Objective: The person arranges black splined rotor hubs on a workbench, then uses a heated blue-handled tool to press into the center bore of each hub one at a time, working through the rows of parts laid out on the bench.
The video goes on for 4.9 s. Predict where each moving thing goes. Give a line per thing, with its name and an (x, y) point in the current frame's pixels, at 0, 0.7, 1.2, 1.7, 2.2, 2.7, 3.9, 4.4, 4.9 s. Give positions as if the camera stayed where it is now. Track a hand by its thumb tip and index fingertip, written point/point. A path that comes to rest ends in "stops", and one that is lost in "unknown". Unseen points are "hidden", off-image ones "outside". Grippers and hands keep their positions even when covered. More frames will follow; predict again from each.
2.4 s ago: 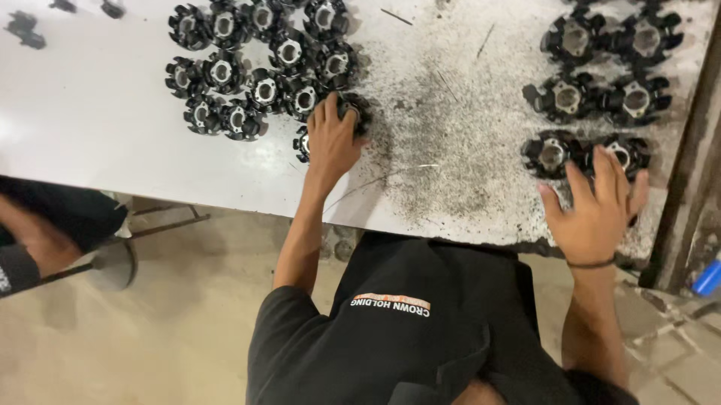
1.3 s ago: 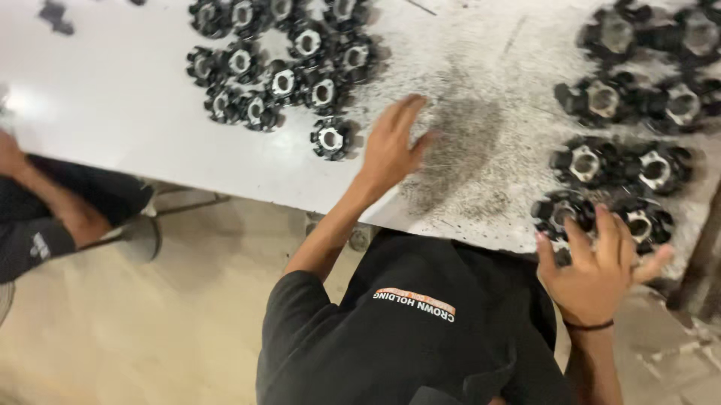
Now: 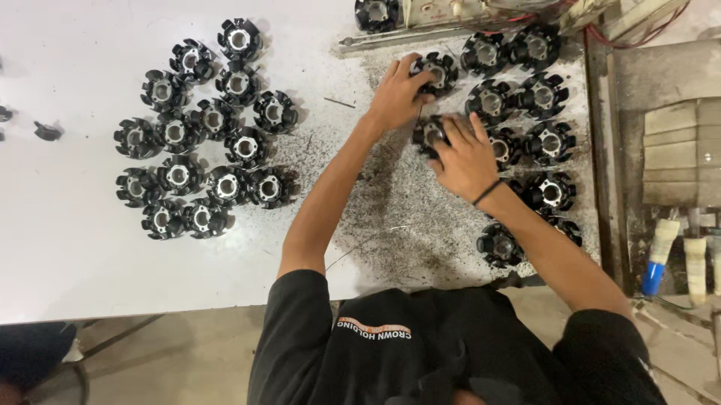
black splined rotor hub: (436, 73) (435, 57) stops
black splined rotor hub: (433, 135) (438, 108) stops
black splined rotor hub: (274, 111) (288, 110) (451, 165) (444, 156) stops
black splined rotor hub: (238, 83) (238, 83) (238, 83) (240, 82) (399, 164) (456, 201) (454, 200) stops
black splined rotor hub: (269, 188) (269, 188) (269, 188) (269, 188) (269, 188) (269, 188) (457, 256) (452, 246) (453, 244)
black splined rotor hub: (244, 147) (244, 147) (244, 147) (244, 147) (244, 147) (244, 147) (244, 147) (303, 144) (364, 140)
left hand: (433, 97)/(435, 73) (313, 123)/(289, 110) (434, 130)/(437, 109) (268, 81)/(242, 69) (398, 193)/(397, 173) (437, 176)/(445, 151) (449, 221)/(455, 200) (291, 155)/(256, 142) (261, 169)/(231, 173)
right hand: (431, 162)/(439, 141) (439, 143)/(448, 118) (439, 189)/(450, 170) (445, 174)/(460, 153) (442, 173)/(454, 156) (442, 226)/(456, 209) (439, 274)/(456, 257) (440, 252)/(461, 244) (357, 156)/(366, 138)

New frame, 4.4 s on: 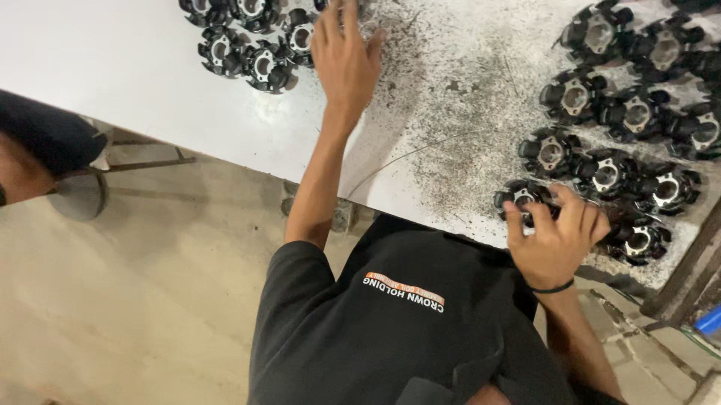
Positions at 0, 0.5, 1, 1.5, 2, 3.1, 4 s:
black splined rotor hub: (408, 21) (482, 45) outside outside outside stops
black splined rotor hub: (302, 37) (310, 32) (491, 72) (532, 33) (538, 18) stops
black splined rotor hub: hidden hidden hidden hidden outside (513, 76) (568, 92)
black splined rotor hub: outside outside outside outside outside (444, 111) (495, 131)
black splined rotor hub: (266, 65) (266, 65) (266, 65) (266, 65) (266, 65) (266, 65) (257, 54)
left hand: (384, 33)/outside (341, 38)/(308, 30) (449, 81)/(477, 72) outside outside (456, 132)/(437, 116) (313, 37)/(273, 3)
right hand: (503, 205)/(529, 206) (459, 63)/(479, 45) (535, 46)/(527, 22) (492, 60)/(530, 44) (507, 60)/(539, 30) (495, 111)/(511, 92) (473, 168)/(502, 142)

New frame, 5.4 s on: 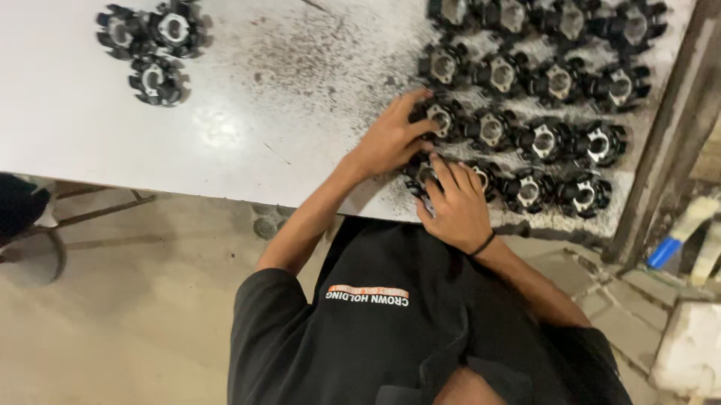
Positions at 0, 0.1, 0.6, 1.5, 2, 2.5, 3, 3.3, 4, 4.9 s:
black splined rotor hub: (173, 28) (173, 28) (173, 28) (337, 4) outside outside outside stops
black splined rotor hub: (154, 80) (154, 80) (154, 80) (275, 64) (390, 43) (397, 13) (395, 9) (396, 10) (396, 0) (396, 0)
black splined rotor hub: outside outside outside outside outside outside outside outside (384, 72) (389, 61)
black splined rotor hub: outside outside outside outside outside outside outside outside (245, 8) (375, 115)
left hand: (429, 152)/(435, 129) (428, 151)/(433, 130) (325, 65)/(301, 27) (293, 96)/(282, 73) (376, 58)/(387, 31) outside outside (314, 0)/outside (243, 32)/(244, 7) outside
right hand: (419, 202)/(431, 181) (417, 203)/(431, 182) (421, 195)/(434, 169) (365, 50)/(352, 23) (388, 1)/outside (390, 50)/(403, 27) (389, 52)/(401, 16) (393, 46)/(406, 28) (387, 105)/(400, 81) (384, 146)/(383, 116)

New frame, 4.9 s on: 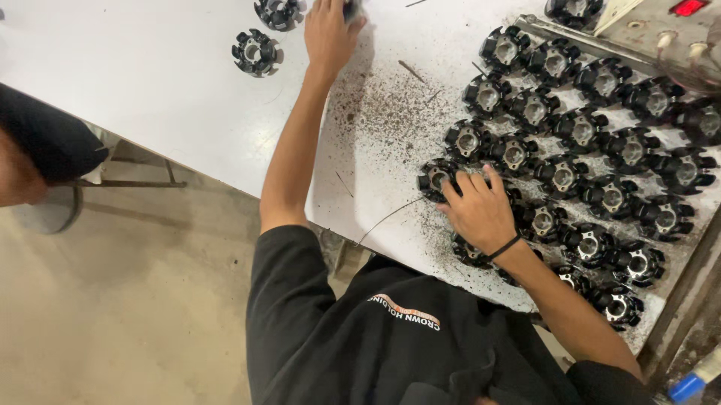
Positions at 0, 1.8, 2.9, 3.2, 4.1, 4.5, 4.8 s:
black splined rotor hub: (341, 8) (425, 229) stops
black splined rotor hub: (277, 9) (297, 31) (447, 53) (440, 50) stops
black splined rotor hub: (256, 53) (267, 51) (428, 102) stops
thin silver solder wire: hidden hidden hidden hidden hidden (342, 275) (412, 177)
left hand: (367, 16)/outside (318, 46)/(309, 21) (444, 79)/(449, 56) (379, 113)/(373, 87) (284, 246)/(285, 243) (324, 302)/(319, 295) (327, 223)/(324, 226)
right hand: (440, 208)/(447, 183) (426, 147)/(426, 131) (413, 127)/(433, 115) (413, 167)/(427, 131) (401, 212)/(391, 164) (374, 249)/(359, 246) (431, 225)/(418, 216)

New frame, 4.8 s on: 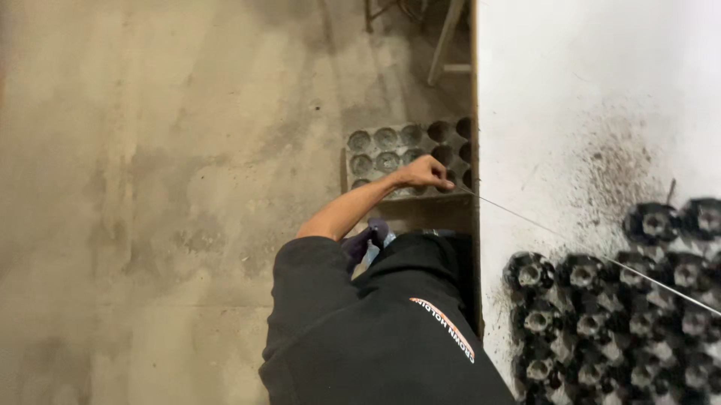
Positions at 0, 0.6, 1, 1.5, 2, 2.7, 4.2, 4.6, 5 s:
thin silver solder wire: (586, 247) (553, 302) (532, 337) (571, 377) outside outside outside outside outside
left hand: (454, 185)/(444, 183) (419, 122)/(411, 123) (359, 215)/(358, 200) (546, 346)/(538, 352) outside outside outside outside outside
right hand: (588, 285)/(606, 270) (631, 376)/(648, 352) (610, 357)/(619, 331) outside/(603, 404) outside outside outside outside outside

